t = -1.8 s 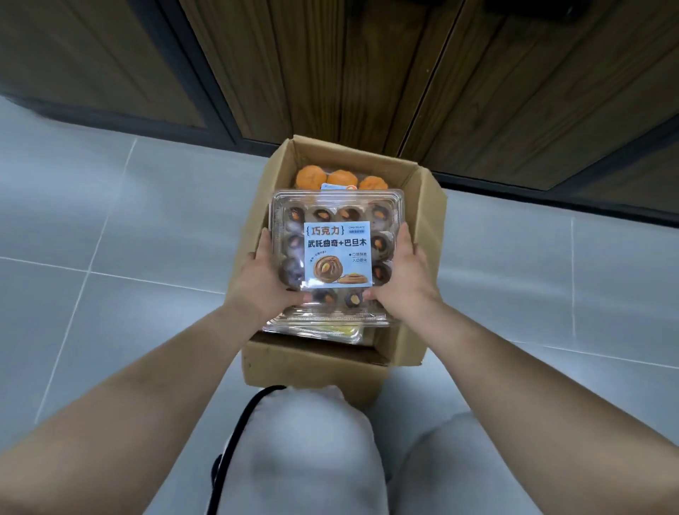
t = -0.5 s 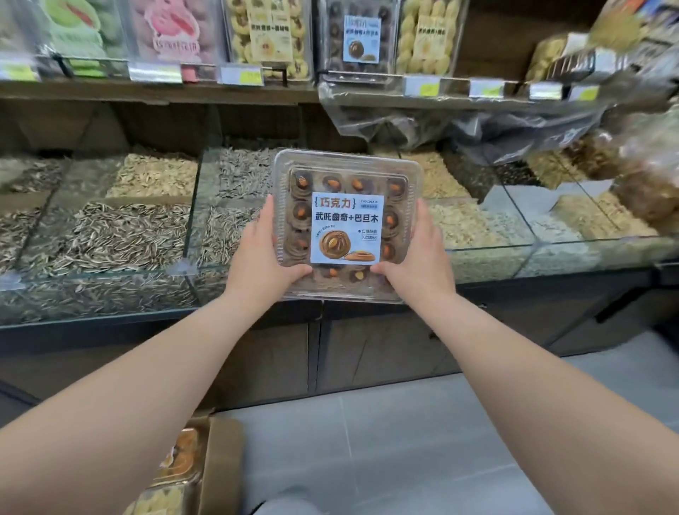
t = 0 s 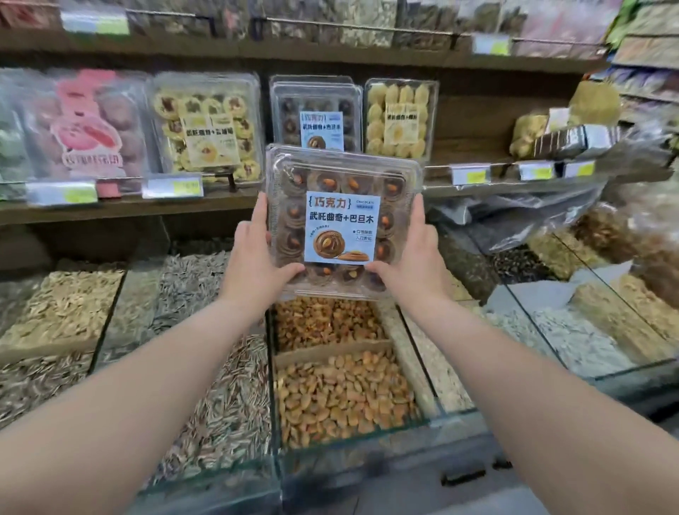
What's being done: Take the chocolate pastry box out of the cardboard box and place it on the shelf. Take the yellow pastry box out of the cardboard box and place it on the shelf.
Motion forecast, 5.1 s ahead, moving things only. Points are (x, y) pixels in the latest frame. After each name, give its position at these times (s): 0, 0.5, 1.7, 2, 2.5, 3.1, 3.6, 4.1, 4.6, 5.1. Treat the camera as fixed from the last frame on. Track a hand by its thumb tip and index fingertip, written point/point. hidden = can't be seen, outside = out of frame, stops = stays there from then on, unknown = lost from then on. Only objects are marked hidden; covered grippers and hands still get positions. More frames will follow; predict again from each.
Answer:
chocolate pastry box with blue label: (342, 223) (350, 130) (323, 126) stops
left hand: (306, 262)/(260, 188) (322, 164)/(284, 105) (299, 171)/(271, 141) (284, 252)/(266, 236) outside unknown
right hand: (367, 260)/(420, 192) (373, 158)/(410, 99) (348, 164)/(367, 128) (311, 245)/(306, 228) outside unknown

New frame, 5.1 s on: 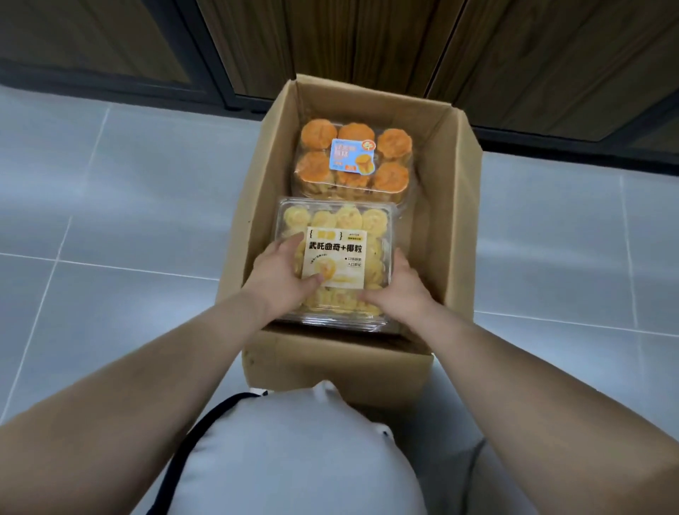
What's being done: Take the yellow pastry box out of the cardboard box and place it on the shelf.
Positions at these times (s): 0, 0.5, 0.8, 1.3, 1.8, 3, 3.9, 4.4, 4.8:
yellow pastry box: (334, 261) (344, 258) (366, 208) hidden hidden hidden hidden hidden hidden
left hand: (324, 275)/(299, 231) (337, 292)/(293, 232) (352, 246)/(290, 154) unknown
right hand: (344, 300)/(378, 254) (375, 290)/(416, 222) (416, 250)/(471, 164) unknown

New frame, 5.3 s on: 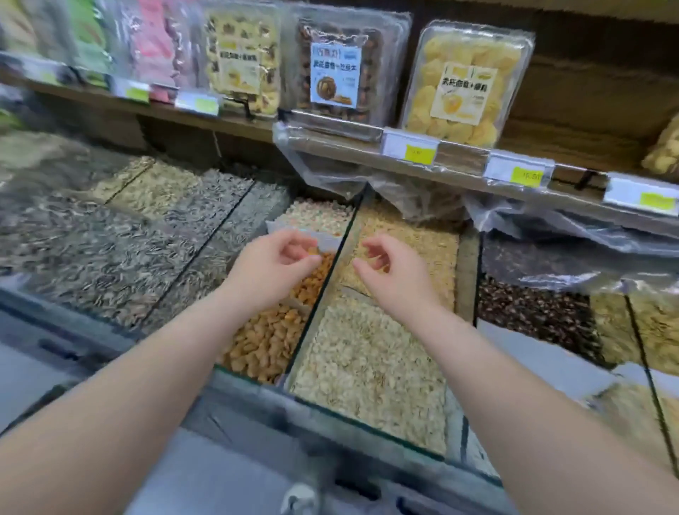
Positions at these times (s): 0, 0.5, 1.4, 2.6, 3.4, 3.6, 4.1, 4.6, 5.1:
left hand: (321, 255)/(318, 243) outside outside outside outside/(4, 484) outside/(4, 479) outside outside outside
right hand: (354, 256)/(357, 240) outside/(9, 477) outside outside outside/(49, 489) outside/(56, 488) outside/(37, 475) outside outside

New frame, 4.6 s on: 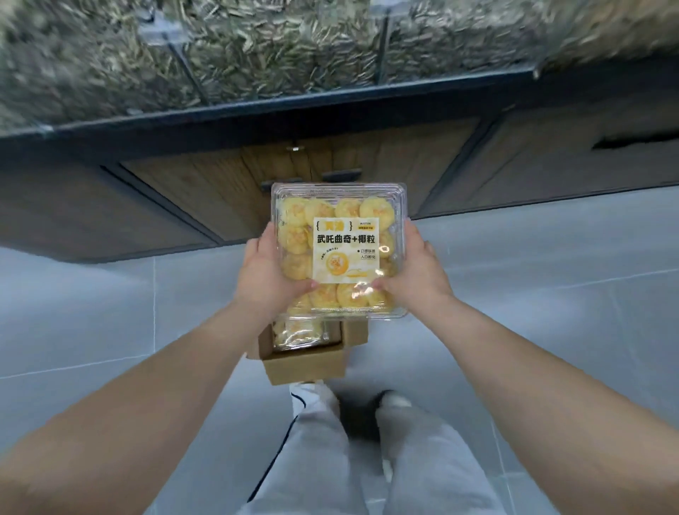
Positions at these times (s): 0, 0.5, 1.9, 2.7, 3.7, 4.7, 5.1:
yellow pastry box: (339, 251) outside outside outside outside hidden hidden
left hand: (321, 283)/(279, 220) (639, 194)/(618, 84) outside outside outside outside (544, 437)/(529, 438)
right hand: (370, 282)/(402, 218) outside outside outside outside outside (540, 340)/(513, 340)

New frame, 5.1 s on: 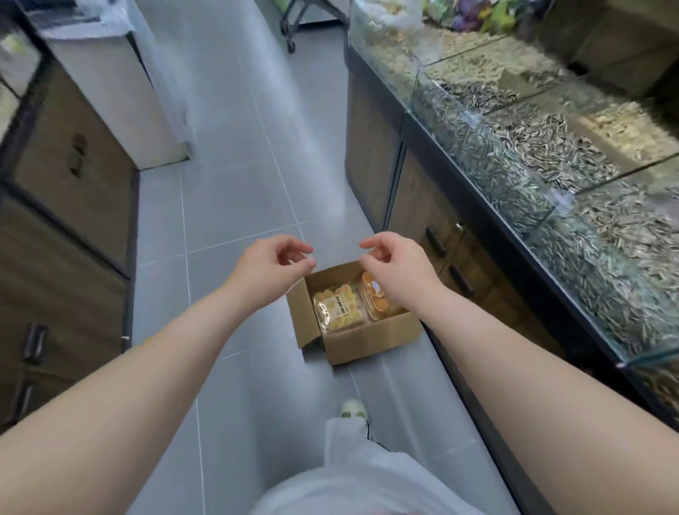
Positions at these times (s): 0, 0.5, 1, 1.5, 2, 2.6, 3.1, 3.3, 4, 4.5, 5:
yellow pastry box: (338, 308) (338, 308) (338, 308) (338, 308) (340, 308) (348, 301) (388, 235) (415, 224) outside hidden hidden
left hand: (315, 259)/(314, 253) (336, 163)/(337, 162) (340, 196)/(344, 195) (339, 284)/(346, 276) (338, 303)/(344, 286) (339, 300)/(342, 276) (365, 232)/(378, 194) (388, 219)/(410, 171) outside unknown
right hand: (362, 253)/(359, 243) (376, 171)/(374, 166) (373, 214)/(376, 209) (350, 299)/(362, 299) (337, 312)/(367, 313) (352, 311)/(378, 300) (391, 259)/(436, 245) (417, 257)/(480, 248) unknown

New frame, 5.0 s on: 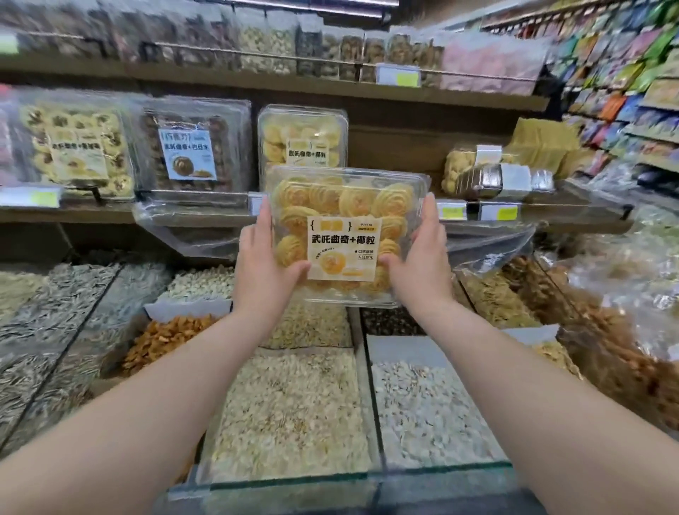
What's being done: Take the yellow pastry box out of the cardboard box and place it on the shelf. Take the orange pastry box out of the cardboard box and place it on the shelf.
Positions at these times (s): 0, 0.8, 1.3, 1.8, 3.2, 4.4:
yellow pastry box: (345, 236) (303, 134) (299, 151) (303, 150) hidden hidden
left hand: (312, 258)/(261, 193) (278, 155)/(238, 105) (277, 173)/(244, 133) (278, 206)/(261, 185) unknown
right hand: (382, 253)/(430, 192) (332, 151)/(363, 107) (325, 167)/(351, 130) (324, 206)/(337, 185) unknown

